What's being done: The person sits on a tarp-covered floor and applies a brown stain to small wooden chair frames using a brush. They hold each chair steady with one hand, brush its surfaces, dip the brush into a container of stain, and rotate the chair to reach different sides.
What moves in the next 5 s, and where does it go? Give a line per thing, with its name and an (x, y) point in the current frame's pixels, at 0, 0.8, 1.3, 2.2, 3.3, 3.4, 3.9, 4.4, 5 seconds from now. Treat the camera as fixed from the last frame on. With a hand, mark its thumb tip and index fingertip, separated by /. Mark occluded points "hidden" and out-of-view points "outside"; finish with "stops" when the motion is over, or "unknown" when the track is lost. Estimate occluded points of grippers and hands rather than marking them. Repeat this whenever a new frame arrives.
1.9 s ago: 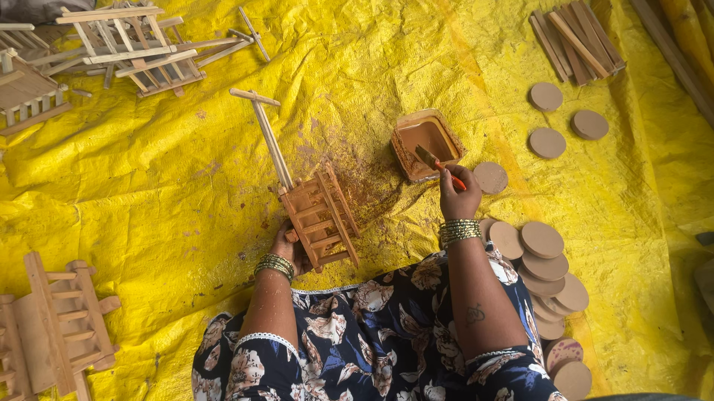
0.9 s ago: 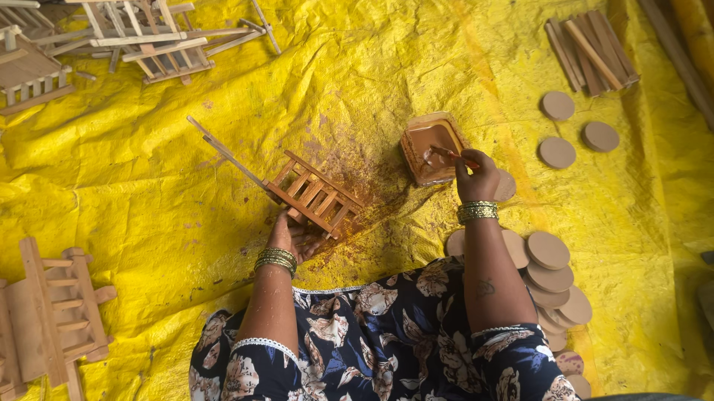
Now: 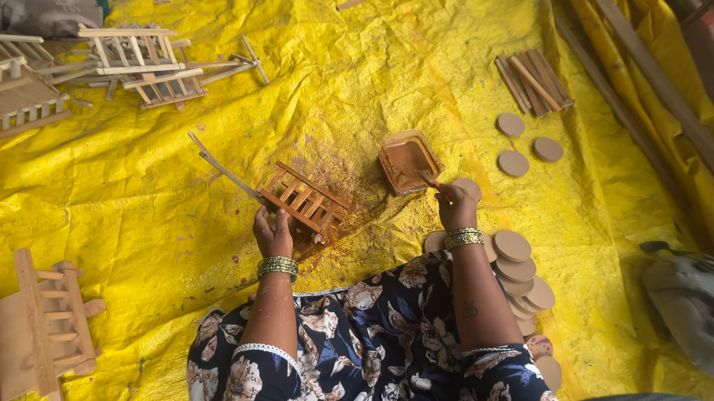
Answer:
stained wooden toy cart frame: (303, 205) (305, 203) (305, 203) (305, 203) (309, 203) (311, 200) (329, 211) (320, 199) (327, 193)
paintbrush with red-orange handle: (435, 185) (446, 184) (455, 189) (510, 189) (414, 181) (412, 182) (408, 193) (376, 231) (388, 209)
left hand: (282, 207)/(262, 204) (295, 229)/(279, 217) (291, 224)/(274, 215) (306, 224)/(291, 209) (304, 201)/(278, 197) (305, 200)/(287, 200) (286, 195)/(285, 192) (281, 192)/(286, 192) (295, 186)/(289, 188)
right hand: (435, 191)/(438, 185) (458, 174)/(459, 181) (471, 178)/(468, 182) (534, 214)/(525, 213) (447, 188)/(437, 192) (447, 192)/(437, 193) (453, 211)/(440, 207) (410, 252)/(400, 243) (419, 233)/(407, 225)

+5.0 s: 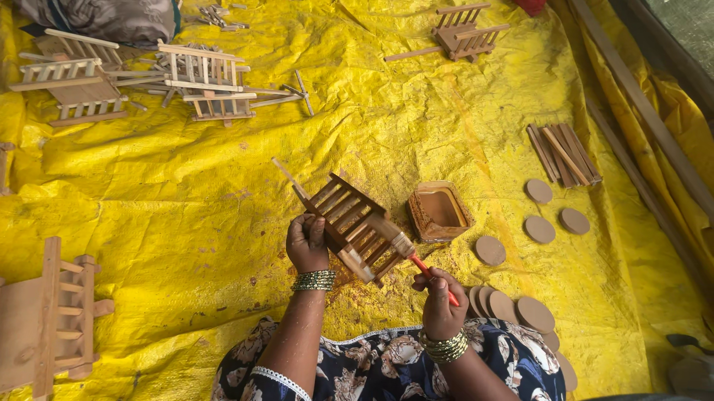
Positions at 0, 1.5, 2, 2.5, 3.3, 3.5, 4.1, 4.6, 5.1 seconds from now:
stained wooden toy cart frame: (353, 228) (358, 220) (360, 220) (362, 227) (364, 252) (362, 250) (359, 255) stops
paintbrush with red-orange handle: (411, 254) (406, 269) (416, 266) (440, 252) (411, 281) (427, 275) (402, 283) stops
left hand: (321, 216)/(314, 217) (334, 221)/(323, 213) (340, 222)/(328, 213) (331, 220)/(323, 212) (360, 243)/(356, 228) (359, 245)/(354, 230) (361, 252)/(360, 237) stops
right hand: (439, 284)/(428, 274) (438, 291)/(425, 286) (449, 289)/(436, 283) (468, 279)/(458, 271) (430, 293)/(425, 287) (446, 289)/(440, 282) (418, 292)/(413, 285) stops

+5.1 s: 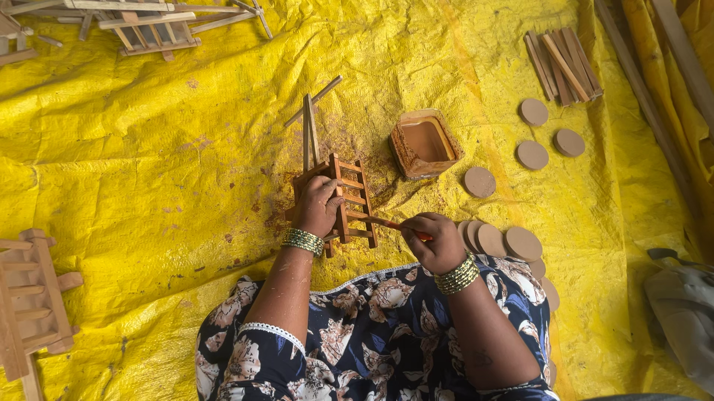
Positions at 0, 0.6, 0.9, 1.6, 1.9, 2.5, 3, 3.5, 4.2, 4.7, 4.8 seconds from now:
paintbrush with red-orange handle: (389, 224) (389, 214) (386, 210) (381, 215) (390, 213) (391, 220) (388, 218) (384, 201) (379, 197) (381, 202) (373, 205)
right hand: (407, 232)/(402, 226) (410, 218)/(406, 215) (398, 215)/(394, 211) (395, 229)/(392, 222) (403, 226)/(400, 221) (407, 228)/(401, 223) (406, 224)/(400, 219) (400, 204)/(395, 199) (393, 210)/(390, 204) (390, 217)/(387, 210) (386, 218)/(383, 210)

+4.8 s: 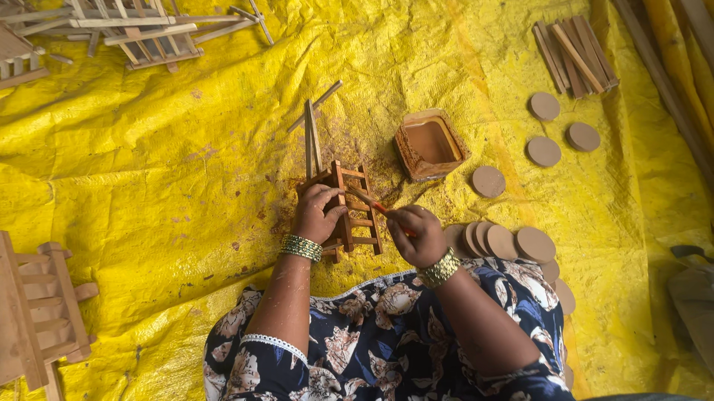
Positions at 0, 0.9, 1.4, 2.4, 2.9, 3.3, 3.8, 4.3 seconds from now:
paintbrush with red-orange handle: (379, 208) (387, 210) (378, 192) (392, 188) (401, 181) (402, 188) (386, 181) (409, 199)
right hand: (392, 221)/(389, 214) (402, 215)/(397, 208) (388, 199)/(385, 192) (403, 195)/(402, 189) (407, 184)/(406, 180) (406, 191)/(405, 185) (397, 188)/(396, 182) (423, 199)/(421, 196)

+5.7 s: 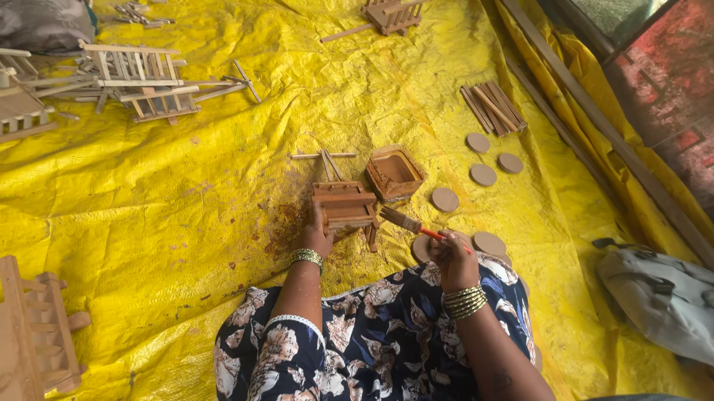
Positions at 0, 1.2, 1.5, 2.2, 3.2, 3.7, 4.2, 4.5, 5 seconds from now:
stained wooden toy cart frame: (345, 207) (349, 189) (349, 188) (348, 187) (352, 194) (352, 195) (349, 201) (352, 197) (348, 194)
paintbrush with red-orange handle: (422, 229) (365, 222) (382, 212) (391, 201) (388, 213) (377, 217) (383, 215) (376, 233) (398, 215)
left hand: (333, 232)/(314, 196) (335, 207)/(322, 193) (335, 205)/(322, 193) (336, 206)/(323, 193) (342, 211)/(330, 197) (343, 210)/(331, 197) (336, 212)/(329, 198) stops
right hand: (452, 234)/(441, 233) (383, 247)/(382, 237) (391, 240)/(392, 231) (399, 233)/(401, 224) (396, 246)/(397, 234) (393, 240)/(390, 228) (399, 235)/(393, 226) (398, 252)/(389, 240) (402, 246)/(400, 231)

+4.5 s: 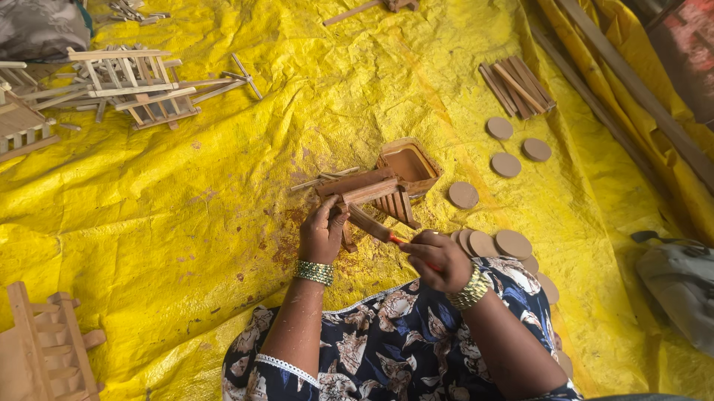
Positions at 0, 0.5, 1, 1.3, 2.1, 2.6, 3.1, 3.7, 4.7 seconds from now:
stained wooden toy cart frame: (363, 197) (359, 194) (360, 190) (360, 190) (347, 190) (348, 188) (315, 178) (299, 190) (288, 195)
paintbrush with red-orange handle: (389, 237) (412, 217) (380, 225) (391, 219) (422, 206) (416, 200) (327, 220) (340, 228) (372, 234)
left hand: (347, 213)/(337, 197) (346, 213)/(335, 197) (343, 208)/(333, 196) (342, 209)/(333, 197) (321, 209)/(313, 197) (322, 209)/(314, 197) (290, 206)/(283, 195) (249, 217)/(252, 208) (237, 220)/(243, 213)
right hand: (413, 258)/(403, 245) (417, 250)/(415, 234) (395, 254)/(394, 241) (398, 250)/(397, 239) (442, 230)/(435, 220) (431, 230)/(430, 220) (352, 246)/(345, 231) (355, 239)/(349, 232) (383, 240)/(378, 236)

